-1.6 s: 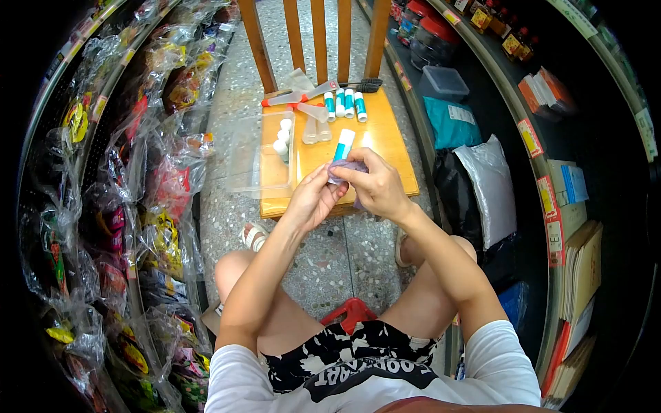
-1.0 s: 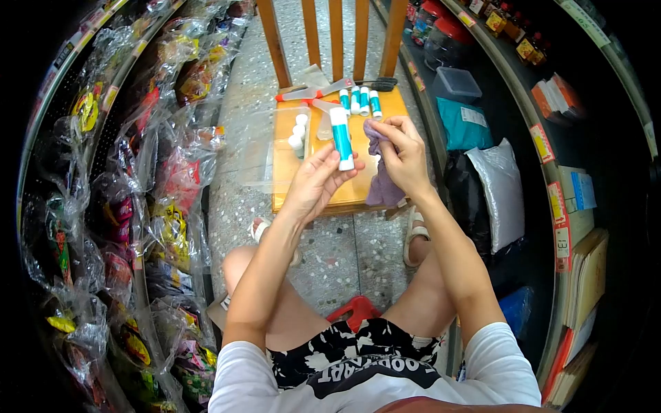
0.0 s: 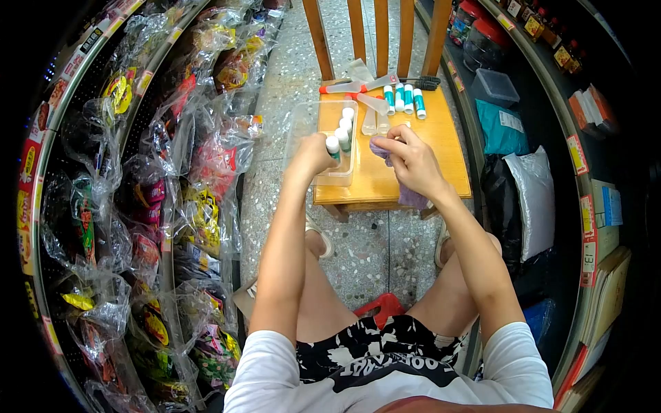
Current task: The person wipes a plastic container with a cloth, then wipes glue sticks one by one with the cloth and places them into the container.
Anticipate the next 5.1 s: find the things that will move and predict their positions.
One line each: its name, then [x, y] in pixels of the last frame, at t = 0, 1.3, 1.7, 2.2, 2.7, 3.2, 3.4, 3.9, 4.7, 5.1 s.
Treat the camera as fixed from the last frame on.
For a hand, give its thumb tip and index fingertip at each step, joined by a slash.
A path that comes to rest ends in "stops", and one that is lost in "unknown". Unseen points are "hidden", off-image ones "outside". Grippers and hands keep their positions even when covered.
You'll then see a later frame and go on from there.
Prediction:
purple cloth: [403, 182] [406, 184] [408, 185] [417, 185] [449, 187] [454, 192] [453, 194] [448, 197] [419, 165] [429, 166]
white and teal glue stick: [419, 103] [419, 103] [419, 103] [419, 103] [419, 103] [419, 103] [421, 109] [415, 146] [406, 132] [408, 145]
left hand: [333, 166]/[330, 149] [342, 163]/[339, 145] [342, 163]/[340, 144] [320, 132]/[324, 110] [425, 128]/[424, 113] [430, 114]/[419, 105] [427, 120]/[419, 111] [415, 155]/[411, 149] [395, 145]/[401, 135] [397, 156]/[402, 146]
right hand: [392, 154]/[378, 143] [399, 160]/[385, 148] [401, 161]/[387, 149] [417, 152]/[405, 141] [459, 154]/[451, 143] [461, 163]/[453, 154] [460, 164]/[454, 156] [451, 160]/[444, 151] [418, 144]/[408, 127] [432, 127]/[421, 111]

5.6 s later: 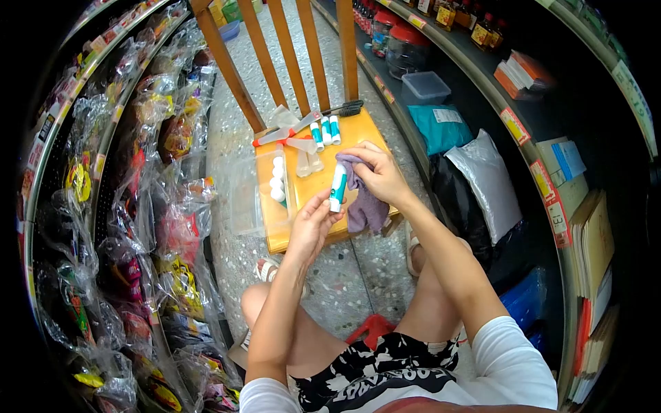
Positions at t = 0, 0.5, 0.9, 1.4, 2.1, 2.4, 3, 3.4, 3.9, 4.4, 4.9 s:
purple cloth: [365, 201] [365, 204] [370, 205] [368, 202] [362, 209] [357, 215] [351, 222] [367, 202] [361, 210] [333, 202] [361, 211]
white and teal glue stick: [338, 188] [340, 195] [345, 198] [344, 195] [338, 187] [336, 190] [333, 187] [345, 189] [339, 189] [324, 185] [337, 190]
left hand: [331, 200]/[335, 187] [338, 213]/[338, 197] [339, 215]/[346, 202] [333, 210]/[351, 199] [332, 203]/[344, 197] [329, 206]/[342, 200] [326, 205]/[338, 196] [335, 204]/[349, 196] [327, 200]/[339, 192] [311, 199]/[324, 192] [324, 199]/[341, 194]
right hand: [354, 164]/[342, 156] [360, 176]/[340, 167] [365, 180]/[344, 168] [360, 174]/[343, 166] [351, 170]/[341, 155] [348, 180]/[335, 162] [345, 198]/[331, 187] [362, 168]/[348, 155] [353, 174]/[339, 157] [338, 211]/[319, 201] [356, 173]/[340, 158]

